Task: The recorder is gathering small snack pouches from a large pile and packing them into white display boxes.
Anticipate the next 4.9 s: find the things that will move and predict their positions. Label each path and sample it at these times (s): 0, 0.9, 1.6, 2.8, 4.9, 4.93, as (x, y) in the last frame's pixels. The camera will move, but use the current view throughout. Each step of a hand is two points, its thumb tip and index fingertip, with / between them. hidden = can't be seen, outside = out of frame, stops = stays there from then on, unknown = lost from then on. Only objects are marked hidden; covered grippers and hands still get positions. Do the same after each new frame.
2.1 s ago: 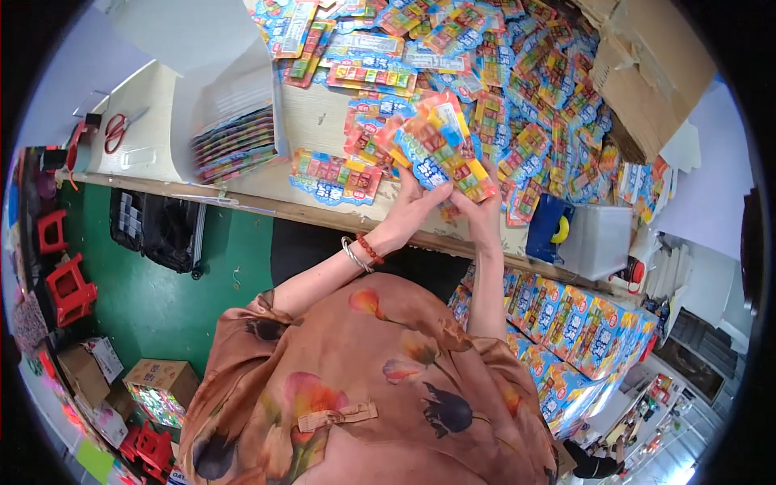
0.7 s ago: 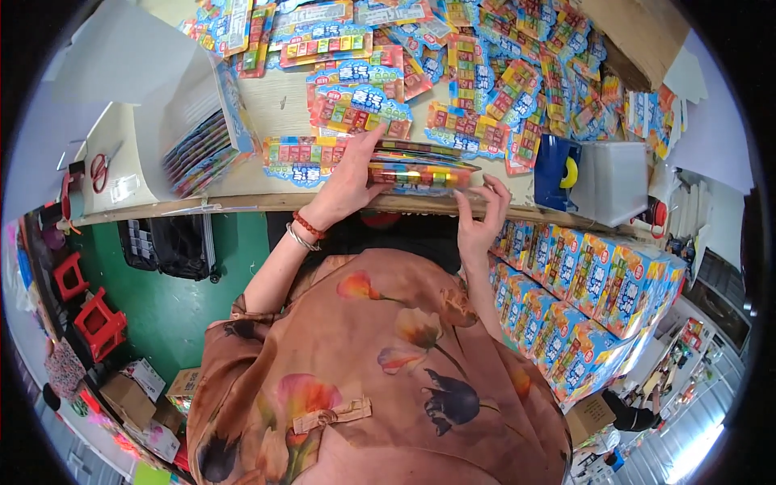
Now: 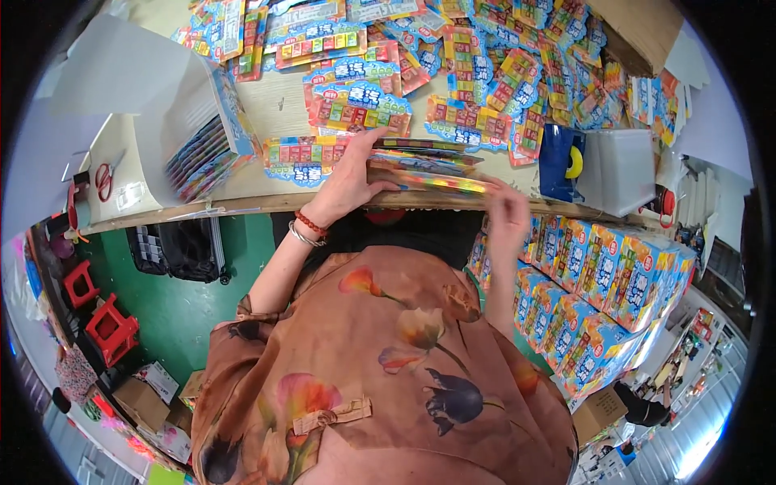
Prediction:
stack of colorful snack pouches: (427, 165) (392, 156) (417, 162) (412, 146) (418, 168) (420, 168)
colorful snack pouch: (467, 124) (467, 124) (467, 124) (467, 124) (447, 74) (445, 75)
left hand: (393, 182)/(387, 130) (403, 181)/(375, 108) (397, 179)/(375, 122) (396, 174)/(382, 115) (400, 186)/(399, 148) (400, 186)/(399, 148)
right hand: (493, 194)/(494, 191) (398, 174)/(405, 158) (407, 108)/(413, 107) (474, 132)/(455, 118) (446, 89)/(426, 89) (444, 91)/(425, 92)

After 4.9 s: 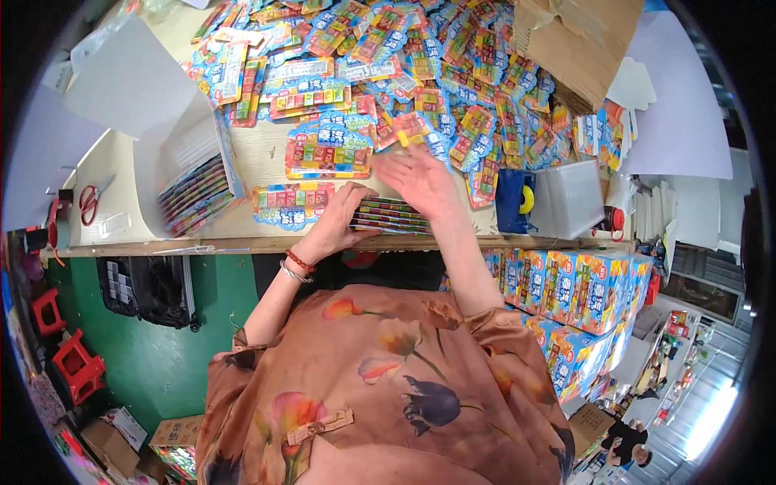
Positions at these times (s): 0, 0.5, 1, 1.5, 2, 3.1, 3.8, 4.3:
stack of colorful snack pouches: (392, 215) (392, 215) (390, 214) (409, 217) (417, 211) (395, 212) (394, 203) (401, 200)
colorful snack pouch: (413, 132) (415, 147) (396, 191) hidden hidden hidden hidden hidden
small bunch of colorful snack pouches: (329, 150) (329, 150) (329, 150) (327, 153) (382, 139) (397, 163) (392, 158) (389, 154)
left hand: (374, 232)/(374, 197) (377, 231)/(374, 193) (378, 233)/(362, 159) (406, 233)/(404, 182) (404, 234)/(402, 183) (378, 235)/(361, 154) (378, 233)/(367, 157) (383, 232)/(370, 156)
right hand: (412, 146)/(395, 147) (405, 155)/(455, 107) (407, 187)/(398, 174) (350, 155)/(355, 126) (406, 133)/(414, 129) (418, 157)/(415, 145) (420, 175)/(411, 163) (464, 180)/(441, 156)

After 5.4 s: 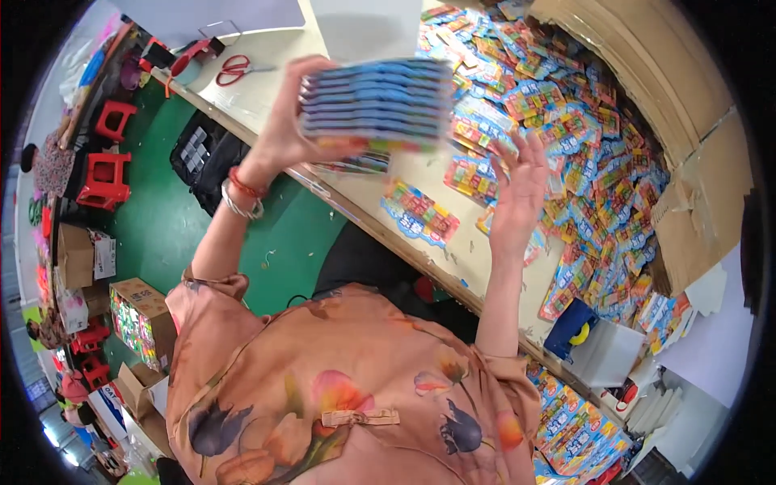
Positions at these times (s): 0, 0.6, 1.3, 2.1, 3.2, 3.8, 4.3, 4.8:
stack of colorful snack pouches: (373, 107) (373, 90) (379, 84) (378, 88) (378, 93) (382, 95) hidden hidden
white display box with blue printed lid: (358, 160) (358, 160) (358, 160) (358, 160) (358, 160) (351, 116) (388, 149) (410, 153)
left hand: (360, 152)/(345, 69) (352, 114)/(352, 57) (347, 112)/(352, 57) (349, 105)/(351, 60) (345, 108)/(351, 64) (355, 98)/(348, 66) (357, 116)/(363, 110) (460, 194)/(471, 150)
right hand: (530, 172)/(532, 136) (395, 116)/(392, 103) (369, 114)/(377, 110) (387, 122)/(387, 124) (401, 129)/(397, 128) (422, 96)/(435, 80) (462, 167)/(475, 151) (491, 168)/(489, 157)

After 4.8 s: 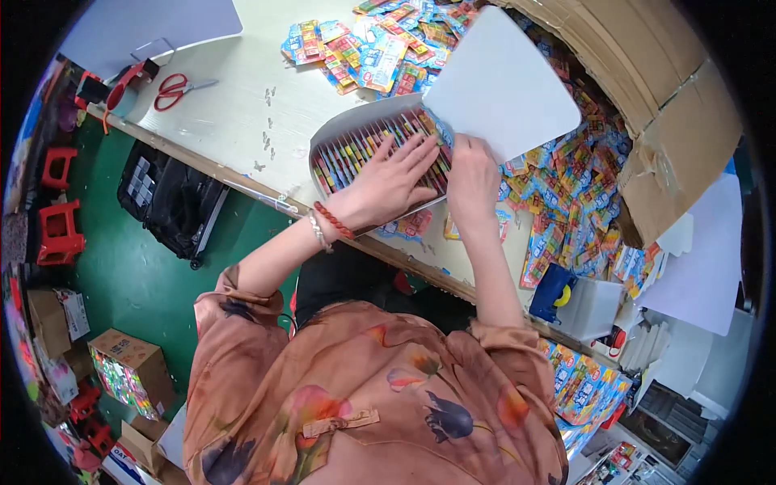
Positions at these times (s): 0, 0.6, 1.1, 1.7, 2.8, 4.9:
white display box with blue printed lid: (382, 158) (376, 157) (380, 168) (386, 174) (376, 165) (396, 169)
left hand: (431, 188)/(436, 142) (425, 185)/(435, 144) (319, 137)/(322, 117) (324, 165)/(341, 142) (367, 242)/(374, 207) (359, 164)/(370, 132)
right hand: (459, 158)/(456, 148) (448, 151)/(448, 154) (425, 109)/(419, 102) (413, 119)/(411, 114) (423, 210)/(425, 205) (463, 165)/(454, 144)

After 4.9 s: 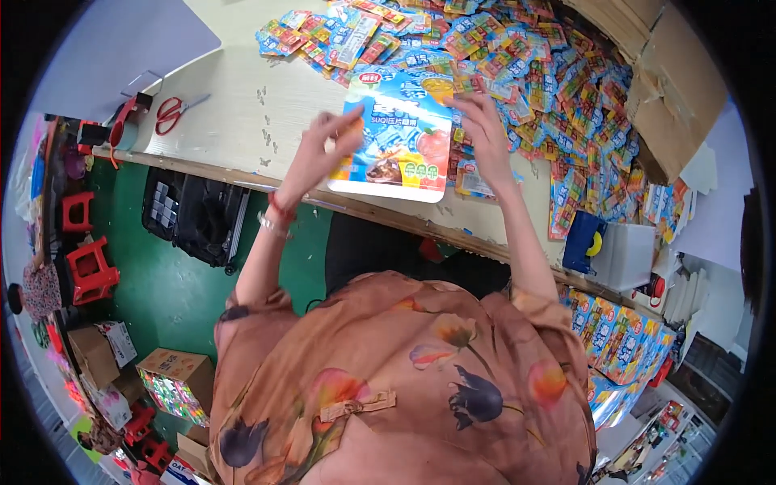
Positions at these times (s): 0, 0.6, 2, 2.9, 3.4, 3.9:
white display box with blue printed lid: (395, 136) (399, 125) (400, 143) (400, 141) (402, 139) (424, 142)
left hand: (359, 138)/(363, 105) (349, 184)/(349, 149) (347, 207)/(355, 186) (367, 209)/(400, 195) (370, 208)/(393, 203) (402, 208)/(423, 202)
right hand: (465, 120)/(451, 100) (433, 199)/(435, 161) (441, 211)/(436, 191) (419, 219)/(414, 207) (418, 224)/(417, 213) (589, 266)/(585, 267)

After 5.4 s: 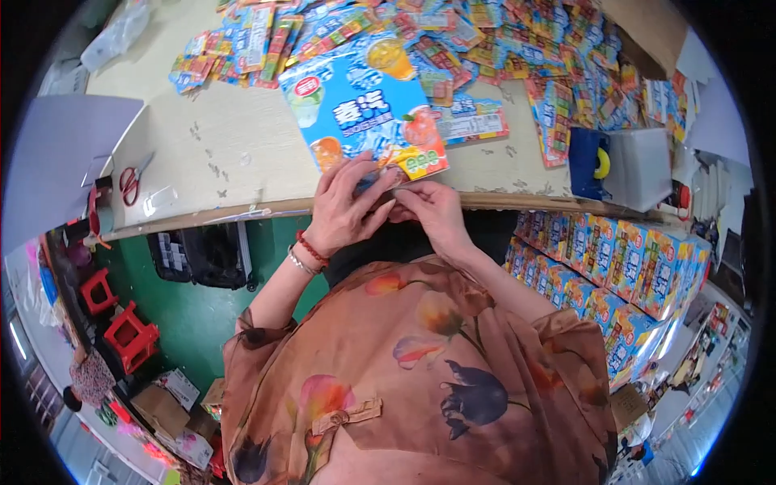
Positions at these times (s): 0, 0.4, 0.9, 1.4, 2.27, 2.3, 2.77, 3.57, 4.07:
white display box with blue printed lid: (364, 115) (359, 110) (357, 117) (497, 145) (569, 348) (569, 342) hidden hidden hidden
flat unfolded display box: hidden hidden hidden hidden hidden hidden hidden (672, 97) (648, 67)
left hand: (388, 200)/(396, 172) (375, 185)/(385, 170) (350, 184)/(321, 145) (392, 212)/(361, 129) (473, 196)/(491, 186) (473, 196)/(489, 187) (442, 204)/(451, 197) (416, 179)/(429, 171) (379, 166)/(388, 159)
right hand: (400, 189)/(390, 190) (407, 201)/(391, 200) (404, 112)/(394, 107) (531, 221)/(562, 142) (564, 359)/(568, 358) (564, 353)/(568, 353) (574, 332)/(575, 326) (654, 119)/(675, 126) (634, 72)/(667, 77)

